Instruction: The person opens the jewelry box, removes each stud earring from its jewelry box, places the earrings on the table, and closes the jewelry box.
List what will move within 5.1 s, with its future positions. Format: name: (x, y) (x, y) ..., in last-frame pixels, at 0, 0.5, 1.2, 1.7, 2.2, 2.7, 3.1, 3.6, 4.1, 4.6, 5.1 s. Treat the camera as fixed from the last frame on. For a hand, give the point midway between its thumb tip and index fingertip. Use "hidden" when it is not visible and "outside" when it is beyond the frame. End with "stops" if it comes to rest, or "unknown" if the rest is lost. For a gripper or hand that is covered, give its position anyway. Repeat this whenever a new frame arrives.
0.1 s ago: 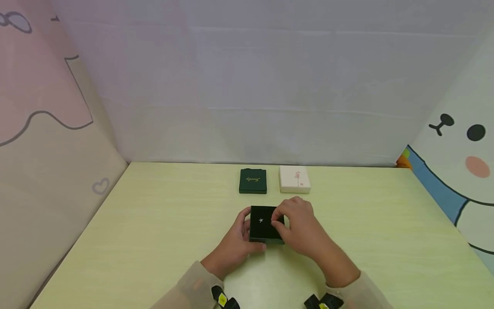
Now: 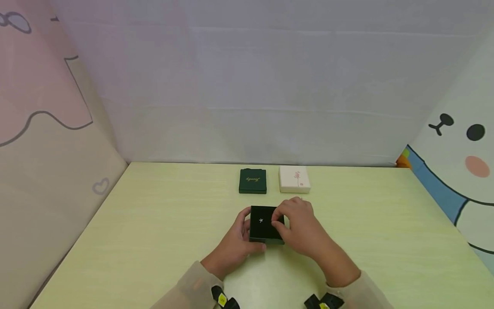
small silver stud earring: (272, 221) (276, 216) (298, 203) (305, 203) (305, 204) (304, 206) (303, 205) hidden hidden hidden (305, 206)
right hand: (273, 225) (277, 219) (300, 203) (306, 203) (307, 204) (305, 205) (305, 203) (294, 204) (281, 202) (269, 211) (262, 220)

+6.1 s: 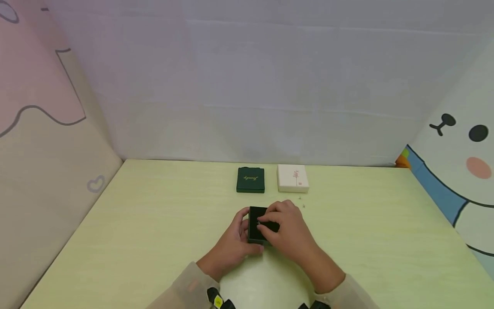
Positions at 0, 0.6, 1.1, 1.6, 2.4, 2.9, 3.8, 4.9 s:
small silver stud earring: (259, 222) (260, 224) (261, 225) (267, 217) (289, 204) (294, 204) (289, 207) (289, 208)
right hand: (258, 224) (260, 225) (262, 227) (267, 219) (289, 205) (294, 206) (288, 207) (292, 195)

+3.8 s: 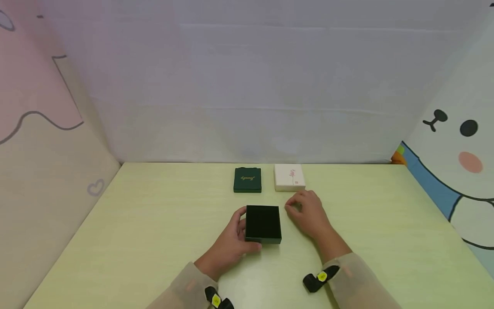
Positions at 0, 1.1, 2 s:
right hand: (285, 206) (289, 194) (254, 179)

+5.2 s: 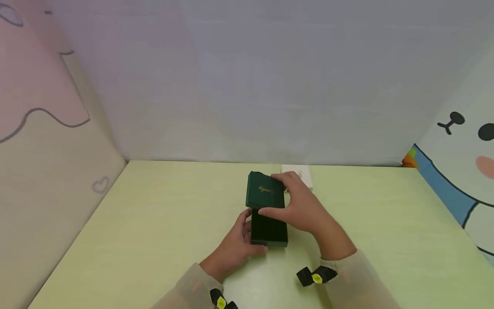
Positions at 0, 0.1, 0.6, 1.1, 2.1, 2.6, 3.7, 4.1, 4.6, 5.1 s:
dark green jewelry box base: (269, 228) (269, 230) (269, 234) (271, 238) hidden hidden hidden hidden (266, 241) (270, 238)
green lid with gold lettering: (266, 191) (262, 197) (269, 210) (272, 220) (270, 223) (269, 223) (267, 224) (266, 222) (267, 222) (270, 219)
left hand: (261, 226) (261, 226) (262, 227) (261, 228) (261, 227) (263, 226) (259, 227) (258, 227) (260, 226) (251, 219)
right hand: (264, 194) (262, 199) (266, 211) (271, 222) (269, 226) (268, 226) (264, 224) (263, 221) (269, 224) (272, 221)

